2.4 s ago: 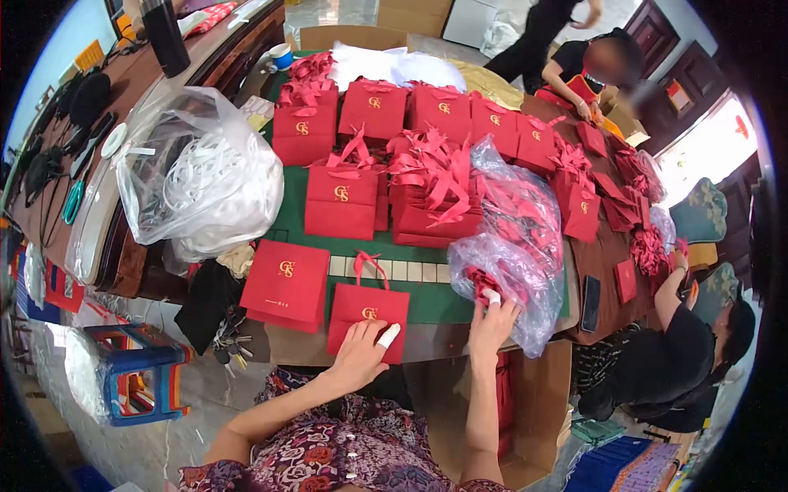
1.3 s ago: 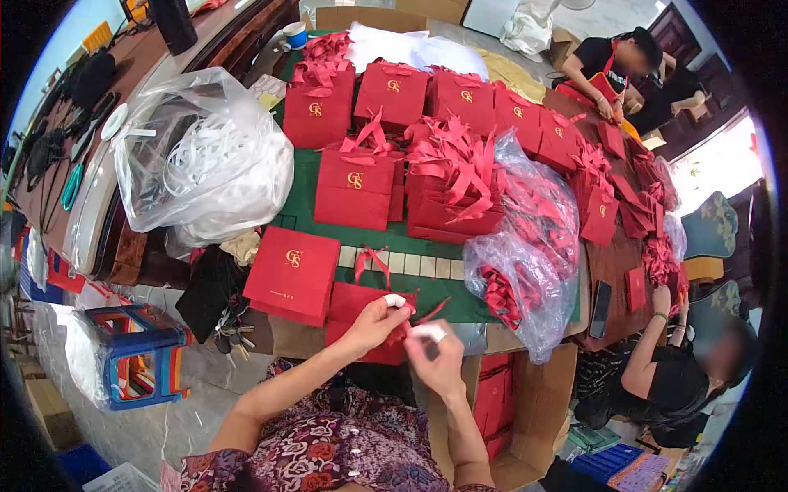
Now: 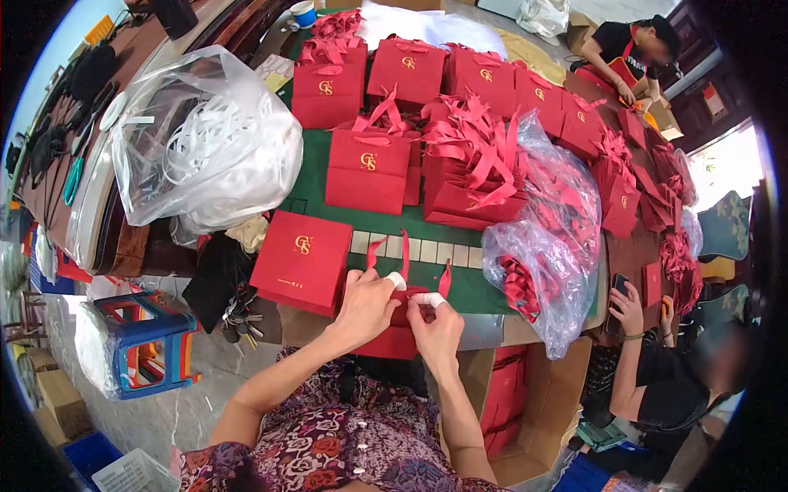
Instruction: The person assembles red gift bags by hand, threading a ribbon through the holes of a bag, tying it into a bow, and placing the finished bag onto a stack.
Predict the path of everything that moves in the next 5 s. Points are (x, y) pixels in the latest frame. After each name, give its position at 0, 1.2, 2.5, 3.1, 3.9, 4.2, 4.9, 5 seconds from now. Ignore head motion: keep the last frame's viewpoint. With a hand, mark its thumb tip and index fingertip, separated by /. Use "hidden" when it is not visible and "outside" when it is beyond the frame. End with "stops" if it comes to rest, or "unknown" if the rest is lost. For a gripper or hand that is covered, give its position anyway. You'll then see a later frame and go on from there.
red gift bag with gold logo: (392, 325) (393, 332) (378, 326) (379, 327) (394, 341) (383, 344) (406, 347) (407, 348)
red satin ribbon: (441, 289) (428, 330) (432, 309) (427, 301) hidden hidden (445, 311) (446, 317)
left hand: (394, 304)/(399, 286) (409, 321)/(408, 308) (383, 344)/(389, 332) (368, 300)/(367, 277) (382, 309)/(375, 282) (373, 298)/(376, 284) (389, 305)/(391, 300) (392, 306)/(395, 303)
right hand: (413, 302)/(417, 298) (426, 301)/(426, 298) (460, 277)/(468, 281) (389, 293)/(395, 285) (403, 304)/(406, 294) (400, 313)/(398, 304) (420, 318)/(423, 311) (419, 322)/(421, 315)

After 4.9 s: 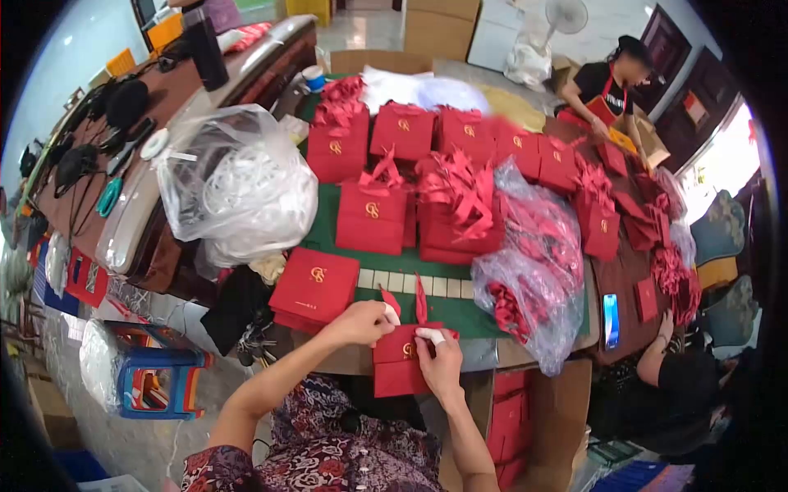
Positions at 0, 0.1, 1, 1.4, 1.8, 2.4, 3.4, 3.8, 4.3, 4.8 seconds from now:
red gift bag with gold logo: (406, 360) (407, 362) (406, 361) (412, 356) (416, 348) (408, 358) stops
red satin ribbon: (441, 332) (442, 336) (433, 330) (434, 331) (433, 326) (410, 336) (418, 330) (416, 333) (412, 322) (414, 315)
left hand: (391, 328)/(393, 326) (393, 329)/(396, 328) (397, 331)/(400, 331) (397, 332)/(400, 327) (392, 329)/(392, 322) (401, 342)/(398, 330) (396, 318)/(394, 308) (402, 309)/(394, 296) (411, 313)/(406, 304) (410, 315)/(398, 291)
right hand: (419, 339)/(421, 333) (418, 342)/(419, 335) (408, 341)/(412, 336) (403, 342)/(410, 338) (404, 339)/(411, 332) (415, 326)/(415, 322) (433, 298)/(434, 299) (420, 304)/(427, 302) (417, 308)/(418, 301) (431, 304)/(429, 301)

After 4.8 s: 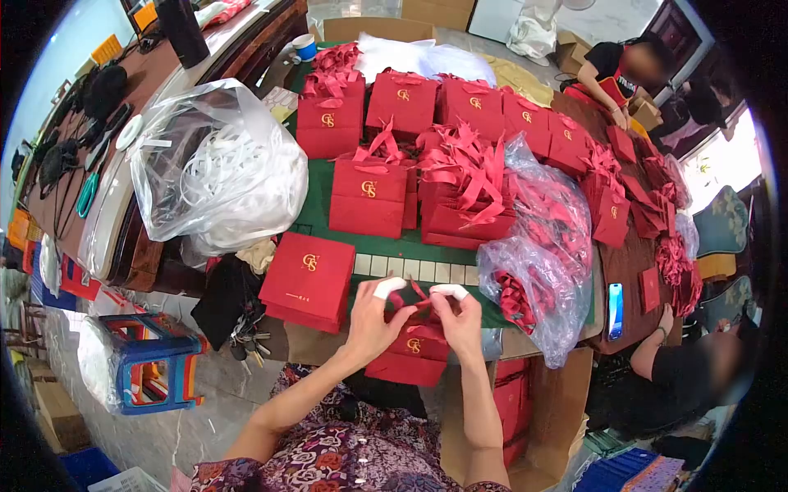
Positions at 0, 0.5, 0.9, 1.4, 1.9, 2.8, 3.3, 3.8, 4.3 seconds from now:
red gift bag with gold logo: (409, 353) (406, 362) (389, 338) (362, 199) (360, 204) stops
red gift bag with gold logo: (308, 276) (308, 276) (308, 276) (308, 276) (319, 283) (401, 321) (399, 320) (399, 320) (405, 327)
red satin ribbon: (416, 307) (431, 310) (392, 277) (370, 146) (369, 157) stops
red satin ribbon: hidden hidden hidden hidden hidden (506, 304) (448, 330) (456, 335) (432, 330)
left hand: (411, 308)/(399, 283) (403, 359)/(393, 329) (375, 321)/(368, 291) (346, 177)/(337, 160) (348, 204)/(330, 165) (386, 361)/(399, 337) (411, 311)/(423, 313) (423, 341)/(427, 314) (413, 314)/(413, 288)
right hand: (434, 295)/(431, 291) (453, 273)/(451, 271) (457, 279)/(458, 269) (384, 330)/(388, 316) (349, 322)/(347, 305) (490, 320)/(497, 315) (416, 356)/(418, 344) (431, 333)/(434, 327) (437, 310)/(439, 301)

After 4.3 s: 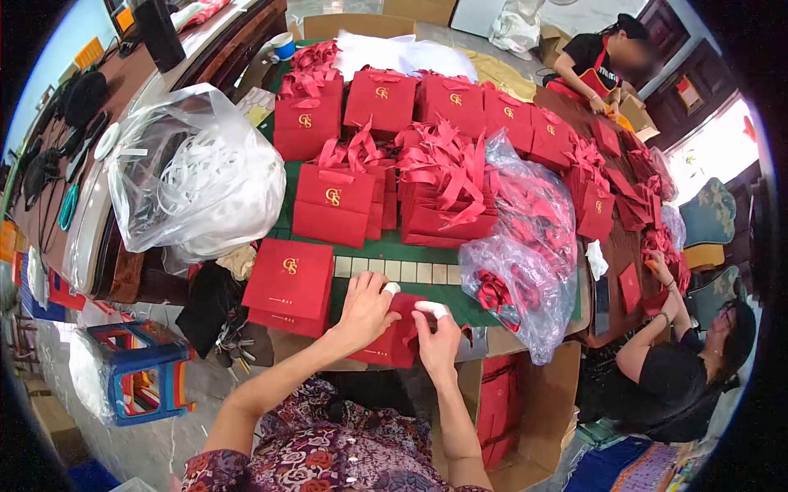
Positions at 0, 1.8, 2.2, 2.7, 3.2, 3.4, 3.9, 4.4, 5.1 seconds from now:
red gift bag with gold logo: (388, 330) (355, 331) (385, 347) (385, 339) (379, 332) (379, 332) (379, 332) (377, 336) (386, 341)
red satin ribbon: (415, 332) hidden (426, 345) (428, 337) (445, 344) (438, 349) (401, 327) (391, 302) (419, 329)
left hand: (395, 316)/(395, 289) (410, 340)/(409, 328) (410, 326)/(401, 316) (392, 308)/(389, 292) (441, 352)/(457, 331) (434, 346)/(441, 334) (420, 362)/(427, 358) (353, 311)/(354, 296) (367, 316)/(371, 310)
right hand: (420, 311)/(422, 303) (422, 309)/(418, 315) (451, 302)/(449, 295) (470, 339)/(476, 338) (459, 344)/(464, 340) (452, 343)/(453, 334) (420, 357)/(419, 347) (384, 321)/(385, 311) (381, 320)/(386, 315)

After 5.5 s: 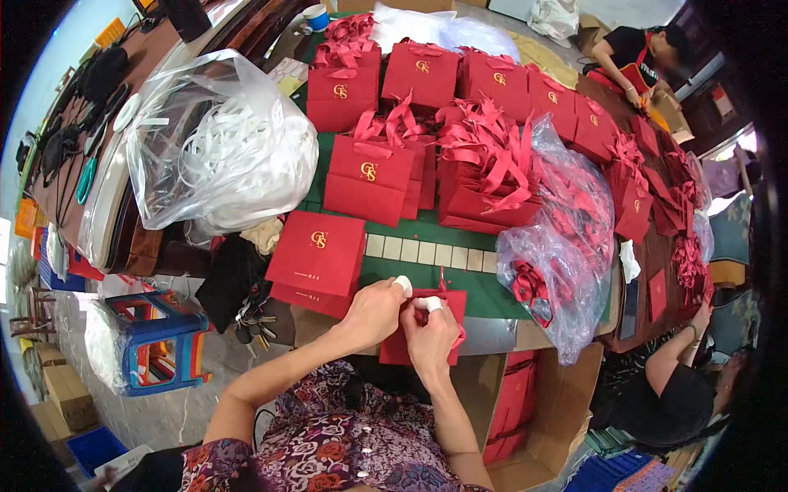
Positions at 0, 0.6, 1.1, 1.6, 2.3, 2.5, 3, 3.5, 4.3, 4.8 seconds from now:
red satin ribbon: (453, 322) (449, 301) (435, 323) (441, 326) (424, 315) (426, 313) (427, 323) (430, 326) (476, 278) (476, 276)
left hand: (402, 299)/(401, 295) (415, 308)/(411, 298) (417, 315)/(416, 304) (417, 314)/(415, 302) (413, 296)/(409, 283) (416, 281)/(408, 268) (432, 281)/(426, 276) (437, 287)/(436, 279) (408, 344)/(410, 300) (405, 347)/(407, 324)
right hand: (410, 307)/(418, 303) (423, 312)/(429, 302) (429, 304)/(429, 303) (422, 304)/(421, 305) (451, 260)/(451, 262) (468, 273)/(472, 274) (457, 279)/(458, 276) (449, 283)/(448, 277) (505, 252)/(498, 254) (460, 296)/(459, 273)

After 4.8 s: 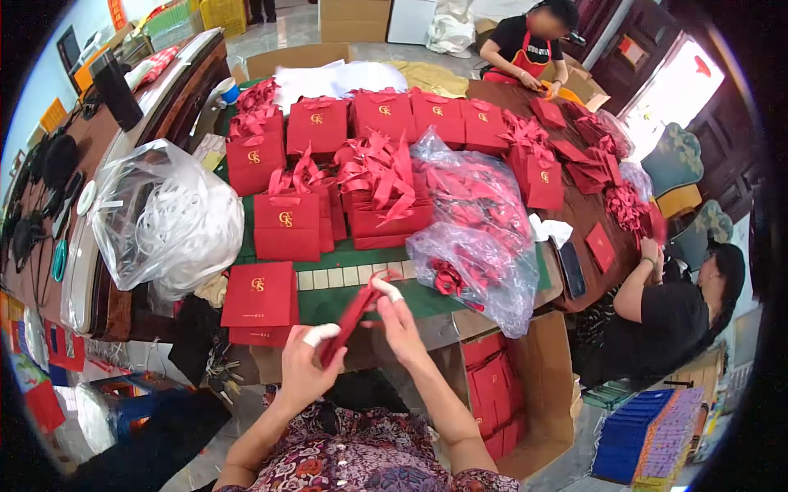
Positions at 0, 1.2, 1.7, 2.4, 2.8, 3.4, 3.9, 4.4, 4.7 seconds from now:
red gift bag with gold logo: (348, 322) (352, 331) (352, 339) (362, 342) (359, 342) (357, 343) (362, 346) (351, 331) (345, 328)
red satin ribbon: (384, 278) (350, 280) (344, 287) (349, 288) (348, 287) (361, 288) (364, 292) (353, 276) (349, 278)
red satin ribbon: hidden (459, 301) (431, 305) (439, 316) (437, 311) (448, 309) (446, 310) (401, 310) (391, 310)
left hand: (342, 352)/(335, 330) (351, 317)/(347, 292) (356, 322)/(349, 300) (357, 324)/(358, 311) (357, 319)/(355, 308) (365, 327)/(365, 319) (372, 332)/(367, 324) (352, 299)/(346, 290) (367, 339)/(362, 324)
right hand: (376, 299)/(374, 281) (430, 321)/(432, 308) (375, 319)/(374, 309) (369, 315)/(377, 313) (370, 319)/(374, 313) (373, 316)/(374, 310) (369, 298)/(372, 300) (443, 314)/(442, 306) (411, 325)/(412, 323)

